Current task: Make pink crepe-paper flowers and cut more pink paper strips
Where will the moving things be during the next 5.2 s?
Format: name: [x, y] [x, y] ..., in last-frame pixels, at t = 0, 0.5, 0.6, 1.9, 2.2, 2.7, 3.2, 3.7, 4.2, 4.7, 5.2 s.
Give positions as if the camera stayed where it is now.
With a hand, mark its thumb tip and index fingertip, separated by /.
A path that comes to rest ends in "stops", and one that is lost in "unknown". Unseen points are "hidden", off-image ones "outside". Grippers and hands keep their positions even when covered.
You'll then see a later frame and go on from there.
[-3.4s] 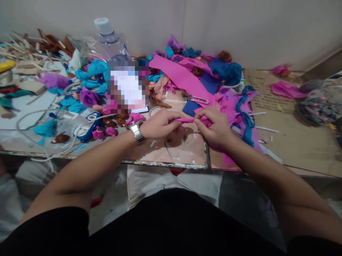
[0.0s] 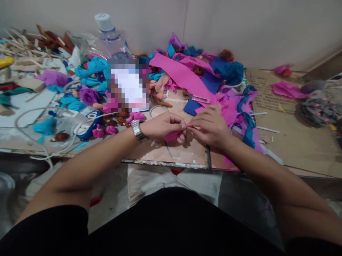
small pink crepe-paper strip: [176, 134] [189, 123] [190, 123] [186, 122] [184, 126] [178, 130] [177, 132] [191, 124] [190, 124] [190, 122] [184, 125]
left hand: [192, 128]/[185, 134] [187, 124]/[186, 125] [187, 124]/[186, 124] [191, 126]/[187, 133] [192, 129]/[188, 136] [189, 123]/[187, 133] [192, 127]/[186, 134] [188, 126]/[187, 125] [187, 126]/[187, 125] [188, 125]/[185, 126] [189, 130]/[187, 133]

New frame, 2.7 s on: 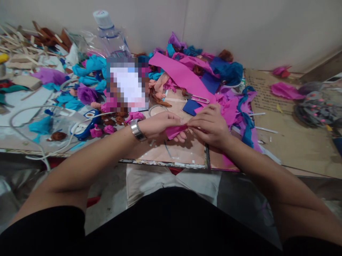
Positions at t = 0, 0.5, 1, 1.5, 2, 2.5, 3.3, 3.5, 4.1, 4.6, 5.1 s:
small pink crepe-paper strip: [177, 130] [176, 132] [190, 123] [190, 124] [189, 122] [183, 125] [185, 125] [187, 124] [190, 123] [190, 123] [187, 123]
left hand: [189, 123]/[187, 133] [191, 127]/[185, 134] [188, 125]/[187, 124] [187, 126]/[187, 125] [187, 125]/[185, 126] [189, 130]/[186, 133] [190, 126]/[185, 130] [188, 125]/[185, 127] [188, 126]/[187, 125] [188, 126]/[187, 126] [188, 125]/[186, 129]

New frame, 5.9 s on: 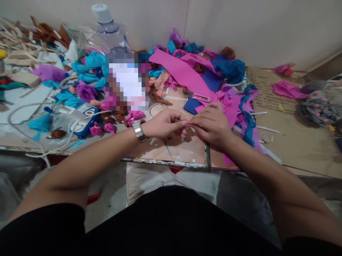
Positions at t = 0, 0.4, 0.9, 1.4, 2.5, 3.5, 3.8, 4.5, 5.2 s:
left hand: [193, 124]/[186, 130] [187, 121]/[187, 121] [186, 121]/[187, 121] [188, 122]/[187, 122] [192, 120]/[185, 136] [187, 122]/[187, 121] [186, 122]/[188, 123] [190, 119]/[183, 133] [189, 127]/[186, 128]

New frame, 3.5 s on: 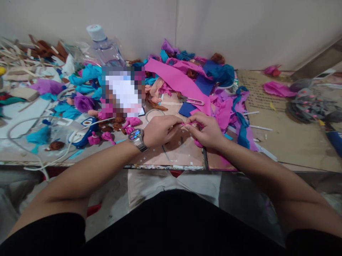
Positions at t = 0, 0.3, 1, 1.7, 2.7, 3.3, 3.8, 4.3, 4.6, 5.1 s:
left hand: [182, 126]/[183, 125] [182, 126]/[183, 126] [184, 123]/[179, 137] [185, 131]/[182, 131] [186, 129]/[184, 128] [185, 127]/[185, 126] [186, 126]/[186, 124] [185, 125]/[188, 123] [185, 125]/[188, 125] [186, 125]/[186, 128]

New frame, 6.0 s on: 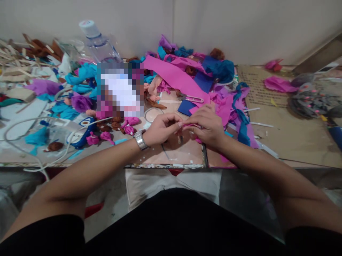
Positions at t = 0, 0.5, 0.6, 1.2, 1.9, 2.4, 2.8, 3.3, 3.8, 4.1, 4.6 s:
left hand: [187, 123]/[184, 127] [187, 123]/[183, 128] [188, 124]/[184, 127] [186, 124]/[186, 122] [184, 121]/[183, 118] [185, 122]/[185, 121] [185, 123]/[186, 121] [185, 123]/[187, 122] [186, 124]/[189, 119] [185, 125]/[191, 120] [186, 126]/[192, 125]
right hand: [182, 130]/[181, 125] [182, 129]/[185, 127] [182, 129]/[186, 127] [184, 125]/[184, 124] [185, 125]/[181, 121] [186, 122]/[185, 121] [185, 122]/[186, 123] [185, 124]/[187, 123] [185, 123]/[189, 123] [184, 124]/[189, 124] [184, 127]/[193, 119]

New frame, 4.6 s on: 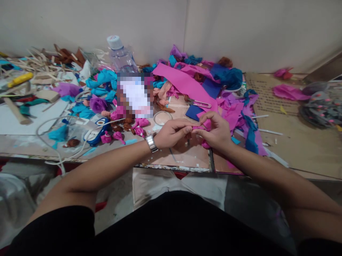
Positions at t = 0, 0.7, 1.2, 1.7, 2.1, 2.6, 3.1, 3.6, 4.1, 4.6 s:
left hand: [194, 130]/[199, 129] [192, 123]/[196, 122] [192, 124]/[196, 125] [194, 126]/[190, 134] [195, 126]/[194, 127] [194, 127]/[191, 131] [194, 125]/[193, 129] [197, 130]/[194, 133] [194, 125]/[191, 130] [194, 127]/[192, 130]
right hand: [192, 130]/[201, 124] [193, 125]/[194, 125] [192, 126]/[194, 126] [192, 130]/[189, 123] [193, 128]/[193, 125] [192, 133]/[193, 129] [192, 133]/[193, 128] [192, 137]/[197, 132] stops

